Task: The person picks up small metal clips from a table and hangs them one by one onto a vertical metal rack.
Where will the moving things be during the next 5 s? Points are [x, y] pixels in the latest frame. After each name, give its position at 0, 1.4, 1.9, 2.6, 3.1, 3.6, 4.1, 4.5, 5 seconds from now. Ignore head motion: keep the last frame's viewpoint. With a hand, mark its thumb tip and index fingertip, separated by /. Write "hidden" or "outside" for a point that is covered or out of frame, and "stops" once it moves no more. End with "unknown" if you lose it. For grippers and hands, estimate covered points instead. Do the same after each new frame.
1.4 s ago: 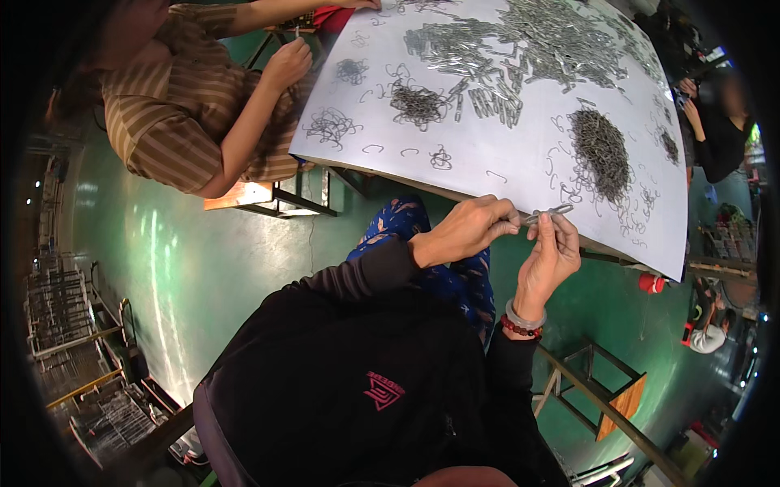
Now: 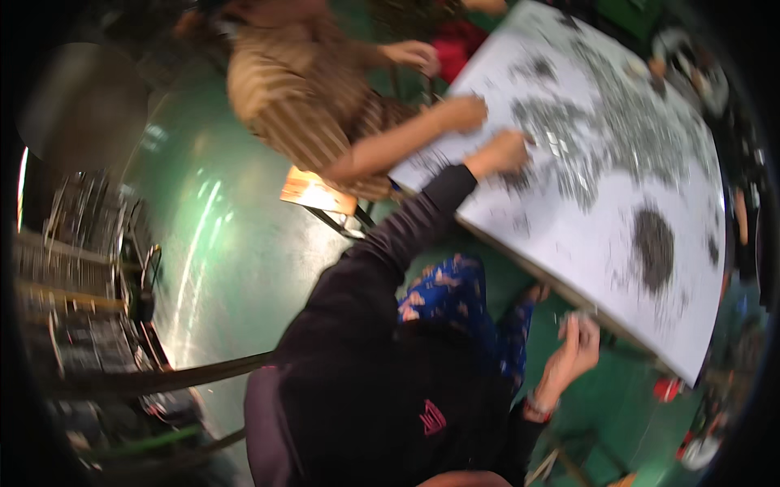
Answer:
chain of metal clips and wire hooks: [575, 317] hidden [585, 323] [573, 297] [581, 286] [594, 287] [593, 310] [591, 318] [584, 318]
left hand: [528, 159]/[530, 145] [587, 324]/[605, 308] [579, 323]/[583, 315] [567, 299]/[569, 296] [577, 292]/[574, 289] [570, 299]/[574, 289] [564, 174]/[565, 169] [565, 169]/[566, 165] [525, 210]/[528, 204]
right hand: [574, 318]/[576, 318] [573, 321]/[578, 324] [568, 324]/[599, 313] [586, 207]/[588, 208] [591, 265]/[594, 255] [600, 286]/[606, 283] [590, 312]/[598, 312] [589, 320]/[597, 319] [583, 320]/[592, 318]

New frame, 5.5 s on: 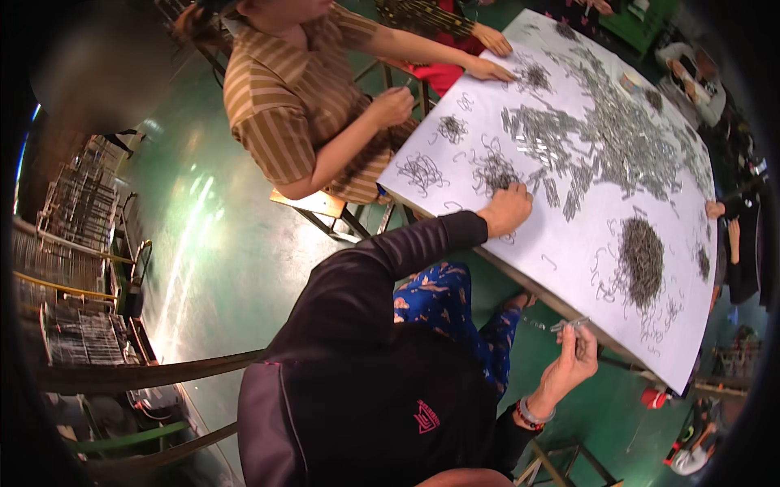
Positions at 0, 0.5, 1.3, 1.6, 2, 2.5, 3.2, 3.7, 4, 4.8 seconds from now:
chain of metal clips and wire hooks: [563, 325] [558, 315] [568, 319] [565, 311] [575, 293] [582, 302] [573, 288] [547, 301] [550, 312] [562, 315]
left hand: [516, 209]/[520, 199] [572, 304]/[573, 297] [560, 323]/[560, 317] [558, 314]/[558, 308] [564, 299]/[563, 291] [548, 269]/[547, 250] [511, 176]/[503, 171] [544, 213]/[540, 208] [540, 199]/[538, 189] [570, 307]/[569, 304]
right hand: [569, 326]/[576, 324] [558, 318]/[563, 316] [587, 213]/[584, 216] [573, 201]/[577, 198] [589, 277]/[592, 269] [591, 302]/[600, 297] [571, 294]/[578, 288] [547, 305]/[555, 300] [551, 315]/[558, 311] [556, 320]/[564, 316]

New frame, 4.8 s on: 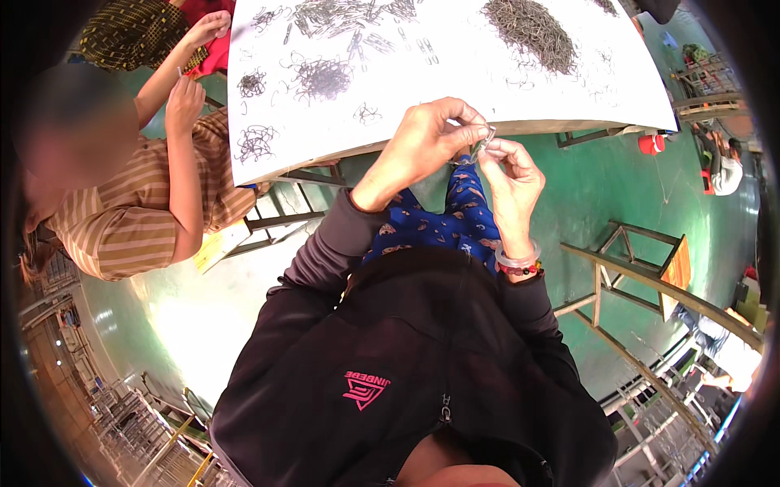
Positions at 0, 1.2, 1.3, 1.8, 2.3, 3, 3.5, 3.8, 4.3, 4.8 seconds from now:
chain of metal clips and wire hooks: [481, 144] [475, 130] [474, 123] [492, 125] [487, 129] [493, 118] [463, 108] [476, 104] stops
left hand: [481, 130]/[479, 128] [471, 139]/[469, 133] [472, 139]/[468, 136] [433, 102]/[428, 79] [417, 65]/[412, 63] [476, 116]/[479, 118] [461, 118]/[461, 116] [466, 115]/[461, 111] [367, 99]/[358, 92] [294, 71]/[288, 74]
right hand: [482, 153]/[487, 142] [469, 89]/[468, 81] [478, 103]/[479, 92] [498, 124]/[503, 113] [492, 135]/[495, 126] [507, 118]/[505, 110] [439, 60]/[437, 57] [476, 86]/[479, 75] [483, 93]/[492, 79] [485, 93]/[495, 81]

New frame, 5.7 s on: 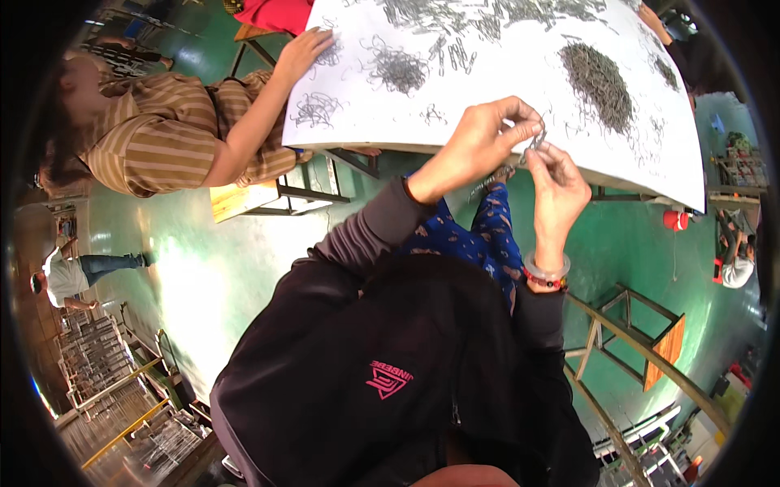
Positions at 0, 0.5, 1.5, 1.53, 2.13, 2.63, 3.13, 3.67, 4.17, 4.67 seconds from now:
chain of metal clips and wire hooks: [524, 156] [517, 154] [512, 171] [555, 171] [554, 154] [541, 149] [546, 153] [682, 205] [694, 434] hidden
left hand: [536, 129]/[534, 125] [504, 146]/[504, 148] [538, 173]/[539, 170] [547, 183]/[548, 179] [489, 121]/[479, 92] [374, 65]/[367, 65] [573, 124]/[568, 112] [675, 200]/[680, 195] [716, 283]/[739, 272] [682, 193]/[698, 183]
right hand: [531, 155]/[538, 145] [482, 74]/[489, 82] [542, 132]/[545, 122] [570, 155]/[572, 143] [572, 143]/[582, 132] [561, 133]/[573, 118] [557, 143]/[564, 130] [666, 223]/[692, 226] unknown

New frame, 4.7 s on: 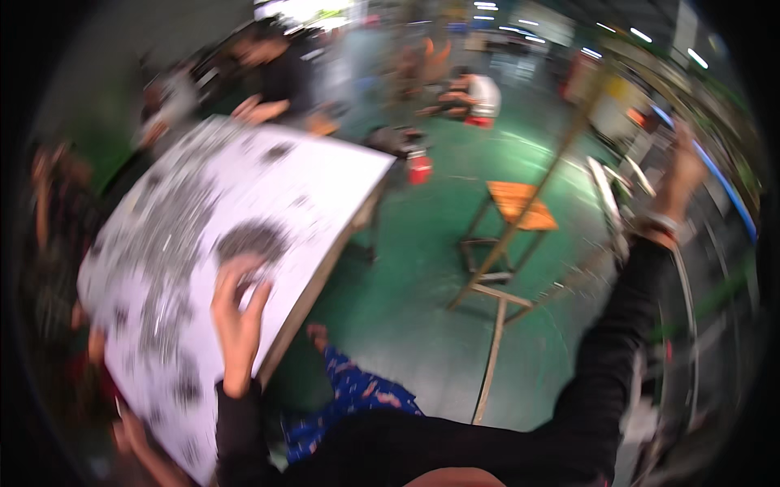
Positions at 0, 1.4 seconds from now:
left hand: [263, 283]/[257, 263] [178, 394]/[177, 397]
right hand: [658, 128]/[660, 122] [189, 334]/[191, 328]

